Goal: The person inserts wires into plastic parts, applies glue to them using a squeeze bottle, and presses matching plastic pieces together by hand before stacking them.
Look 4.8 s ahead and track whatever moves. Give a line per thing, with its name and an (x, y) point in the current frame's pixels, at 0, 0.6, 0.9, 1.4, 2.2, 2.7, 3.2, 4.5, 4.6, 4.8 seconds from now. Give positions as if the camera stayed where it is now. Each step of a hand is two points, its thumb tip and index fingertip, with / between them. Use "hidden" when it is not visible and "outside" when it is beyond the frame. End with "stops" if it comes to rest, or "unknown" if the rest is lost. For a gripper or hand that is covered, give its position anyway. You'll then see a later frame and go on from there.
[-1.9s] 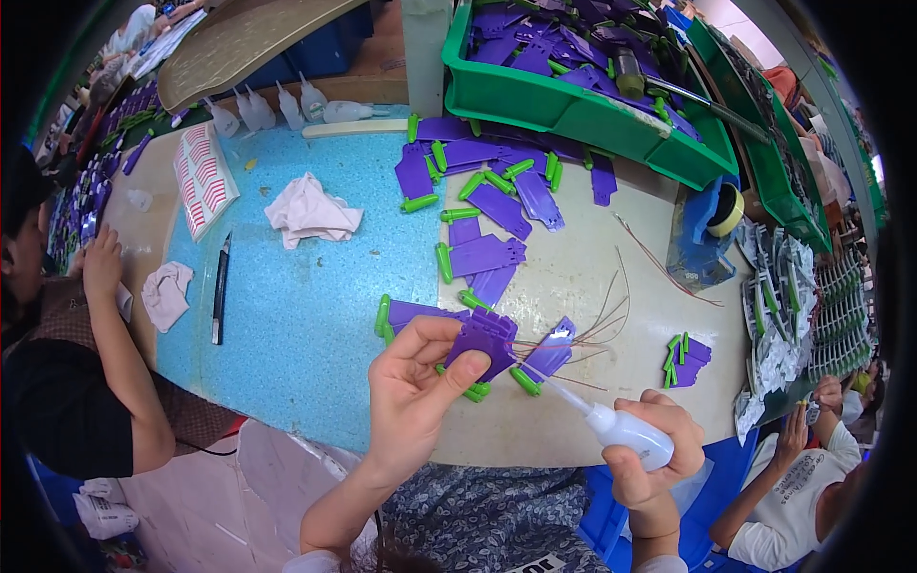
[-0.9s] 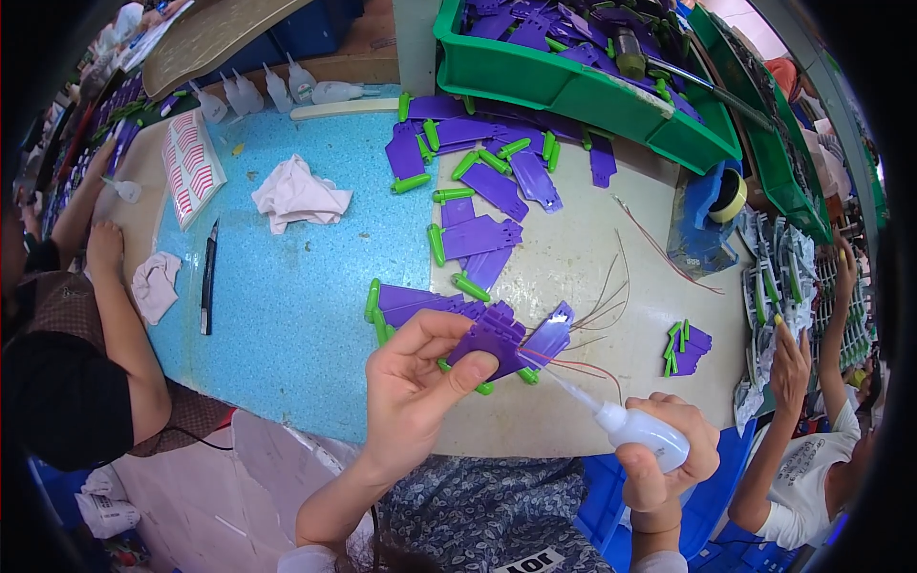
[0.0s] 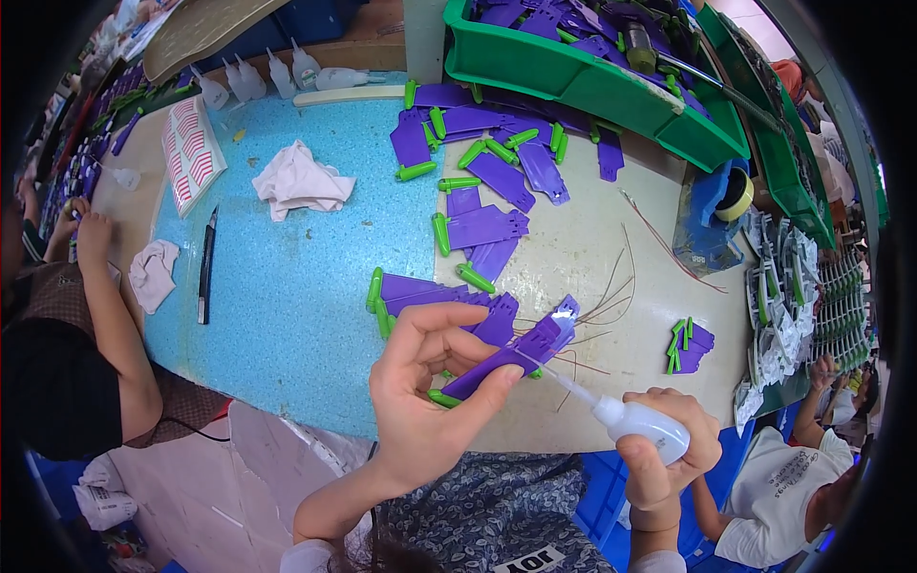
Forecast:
white glue squeeze bottle: (646, 428) (637, 210) (622, 202) stops
purple wing piece with wire: (499, 364) (495, 423) (495, 425) (516, 408) hidden hidden hidden hidden hidden hidden
glossy purple wing half with green tip: (556, 327) (556, 327) (546, 343) (529, 403) hidden hidden hidden hidden hidden hidden
stack of wired purple and green wings: (418, 298) (418, 298) (418, 298) (418, 298) (417, 368) (424, 378) (535, 402) (591, 425) (594, 428) (595, 415)
left hand: (509, 373)/(471, 307) (498, 426)/(484, 394) (499, 427)/(489, 403) (504, 427)/(505, 396) (429, 405)/(424, 352) (438, 397)/(429, 351) (565, 415)/(522, 335) (547, 415)/(537, 377) stops
right hand: (598, 442)/(628, 402) (622, 216)/(632, 192) (579, 321)/(580, 290) (549, 396)/(541, 376) (491, 380)/(459, 323) (489, 379)/(445, 338) (517, 411)/(519, 339) (525, 429)/(526, 373) (527, 429)/(528, 374) (535, 427)/(538, 370)

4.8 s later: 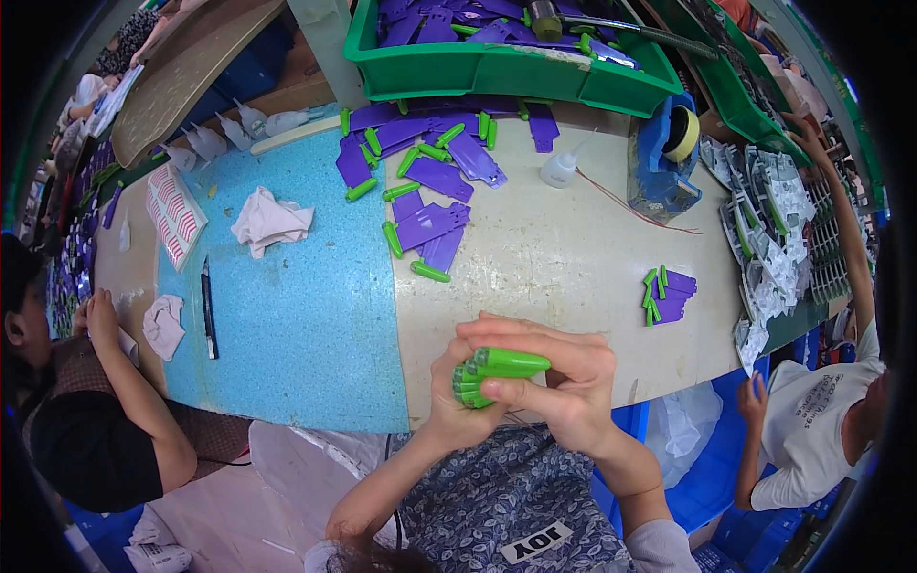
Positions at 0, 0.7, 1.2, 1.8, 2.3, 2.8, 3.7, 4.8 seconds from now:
white glue squeeze bottle: (559, 169) (576, 333) (622, 428) (627, 431) (625, 431) (627, 433) (623, 431) (622, 442)
stack of wired purple and green wings: (494, 374) (453, 355) (487, 371) (493, 377) (496, 379) (500, 381) hidden hidden
left hand: (520, 381)/(498, 346) (489, 358)/(426, 297) (497, 362)/(474, 311) (498, 366)/(479, 321) (506, 367)/(490, 323) (513, 372)/(492, 323) unknown
right hand: (488, 397)/(477, 344) (563, 347)/(563, 300) (573, 456)/(608, 398) (588, 455)/(617, 405) (588, 458)/(610, 420) (595, 466)/(610, 442) (596, 462)/(612, 429) (595, 470)/(615, 420)

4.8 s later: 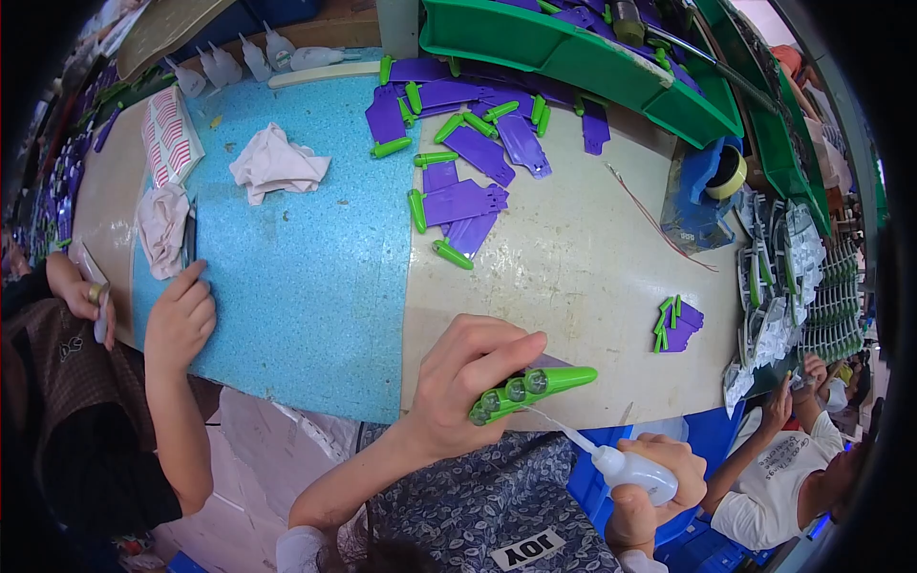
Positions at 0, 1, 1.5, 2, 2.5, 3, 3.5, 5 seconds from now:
white glue squeeze bottle: (638, 474) (658, 359) (606, 185) (649, 154) (551, 265) (498, 322) (591, 240) (662, 157)
stack of wired purple and green wings: hidden (370, 230) outside outside stops
crumpled white cloth: (277, 163) (277, 163) (277, 163) (277, 163) (317, 159) (325, 112) (271, 103) (254, 125)
right hand: (612, 500)/(621, 446) (675, 377)/(641, 341) (588, 193)/(596, 173) (623, 158)/(640, 147) (532, 279)/(542, 239) (476, 331)/(478, 295) (568, 251)/(577, 227) (530, 109)/(554, 101)

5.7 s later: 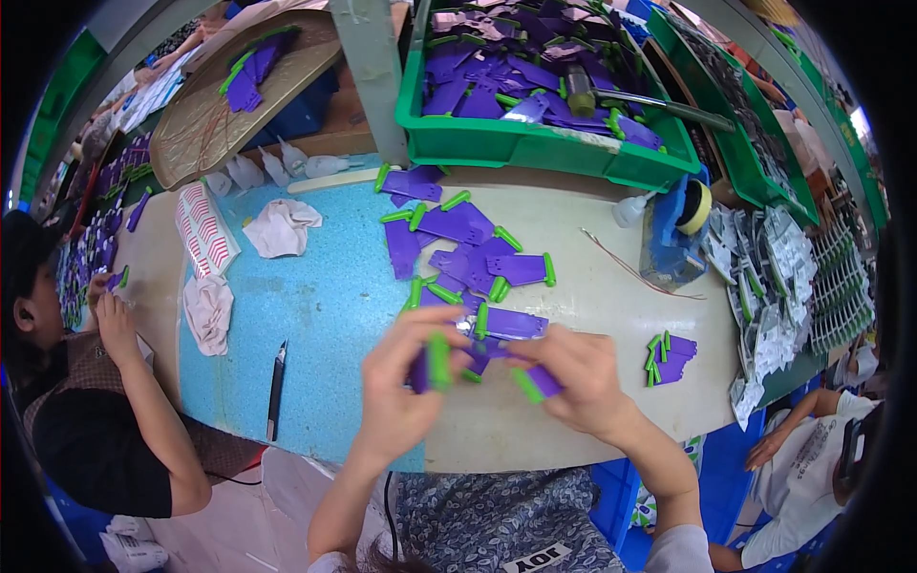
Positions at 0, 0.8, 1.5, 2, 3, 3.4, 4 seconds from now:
bunch of purple and green wing halves: (431, 365) (472, 404) (506, 377) (527, 261) (478, 393) (483, 374) (493, 272)
small bunch of purple and green wing halves: (536, 381) (558, 426) (549, 436) (660, 358) (668, 352) stops
left hand: (467, 374)/(464, 348) (502, 401)/(496, 420) (548, 374)/(548, 379) (516, 278)/(520, 247) (509, 383)/(513, 371) (506, 353)/(514, 344) (492, 293)/(475, 252)
right hand: (515, 382)/(503, 351) (552, 398)/(552, 380) (544, 408)/(555, 391) (661, 353)/(658, 329) (514, 428)/(497, 355) (509, 418)/(506, 317) (482, 211)/(489, 191)

